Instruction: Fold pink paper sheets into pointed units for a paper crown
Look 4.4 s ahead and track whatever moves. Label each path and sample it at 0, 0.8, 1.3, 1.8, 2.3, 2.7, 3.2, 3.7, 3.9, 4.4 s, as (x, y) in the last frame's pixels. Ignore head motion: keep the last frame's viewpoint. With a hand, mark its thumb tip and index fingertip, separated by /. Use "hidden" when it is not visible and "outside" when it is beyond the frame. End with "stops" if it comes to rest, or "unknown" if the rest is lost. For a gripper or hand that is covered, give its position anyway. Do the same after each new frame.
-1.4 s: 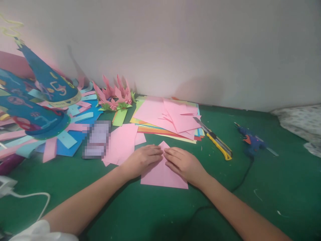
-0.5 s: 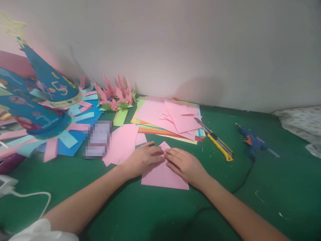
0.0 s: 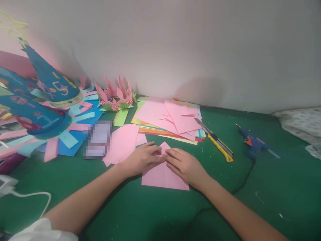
left hand: (159, 160)/(165, 160) (151, 161)/(151, 164) (159, 155)/(157, 156) (157, 153)/(162, 152) (155, 154)/(167, 147) (158, 154)/(166, 148) (161, 154)/(163, 153) (157, 154)/(161, 156) (158, 154)/(163, 154) (159, 155)/(165, 153)
right hand: (168, 163)/(163, 157) (168, 162)/(161, 157) (168, 162)/(161, 157) (168, 162)/(161, 157) (168, 162)/(162, 157) (167, 165)/(163, 153) (171, 159)/(167, 152) (174, 156)/(169, 154) (178, 150)/(175, 150) (178, 152)/(172, 150)

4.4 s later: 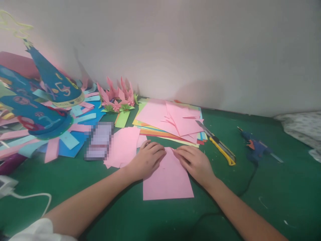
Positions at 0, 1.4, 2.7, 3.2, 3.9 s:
right hand: (179, 155)/(174, 152) (181, 160)/(172, 158) stops

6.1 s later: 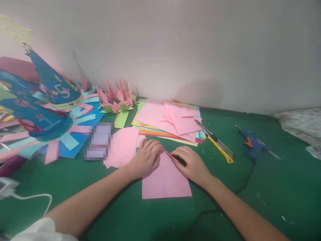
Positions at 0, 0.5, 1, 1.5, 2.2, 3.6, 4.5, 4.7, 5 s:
left hand: (158, 155)/(163, 150) (158, 156)/(161, 150) (158, 155)/(161, 150) (158, 155)/(165, 148) (158, 155)/(163, 149) (147, 149)/(147, 142) (152, 156)/(153, 160) stops
right hand: (174, 158)/(170, 158) (174, 157)/(169, 152) (174, 157)/(169, 154) (174, 158)/(168, 155) (174, 159)/(167, 154) (164, 157)/(158, 155) (165, 157)/(159, 155) (166, 156)/(158, 152) (165, 156)/(158, 151)

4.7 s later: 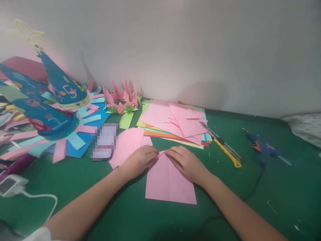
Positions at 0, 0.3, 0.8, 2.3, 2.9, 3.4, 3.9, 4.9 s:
left hand: (158, 158)/(159, 162) (157, 159)/(158, 162) (158, 160)/(160, 161) (161, 165)/(158, 164) (159, 158)/(161, 160) (155, 157)/(153, 156) (158, 159)/(157, 159) (160, 164)/(160, 166)

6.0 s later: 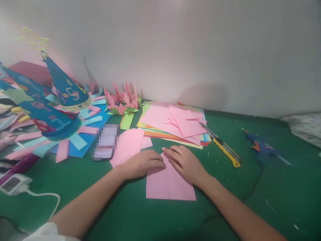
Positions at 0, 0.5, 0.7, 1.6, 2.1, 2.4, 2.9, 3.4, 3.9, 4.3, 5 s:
folded pink paper sheet: (170, 174) (176, 171) (172, 166) (167, 158) (164, 160) (165, 160) (165, 161) (166, 160) (167, 162) (166, 164) (165, 165)
left hand: (155, 164)/(166, 169) (166, 183)/(167, 177) (167, 186)/(168, 183) (169, 178)/(176, 178) (167, 186)/(177, 180) (172, 185)/(176, 185) (173, 184)/(176, 186) (174, 181)/(175, 187) (173, 183)/(170, 159) (173, 182)/(165, 150) (174, 183)/(166, 149)
right hand: (170, 158)/(162, 150) (169, 163)/(158, 151) (165, 171)/(153, 156) (175, 156)/(170, 149) (174, 167)/(169, 152) (175, 157)/(174, 154) (180, 158)/(183, 156) (179, 156)/(179, 147) (182, 151)/(182, 139) (175, 152)/(173, 152) (172, 163)/(165, 162)

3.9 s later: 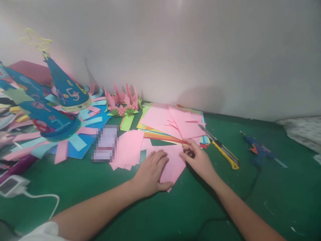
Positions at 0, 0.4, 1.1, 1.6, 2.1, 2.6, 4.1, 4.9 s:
left hand: (173, 185)/(170, 161) (173, 184)/(165, 152) (174, 185)/(166, 151) unknown
right hand: (182, 152)/(181, 141) (175, 154)/(173, 154) (172, 165)/(165, 164) (173, 168)/(166, 165) stops

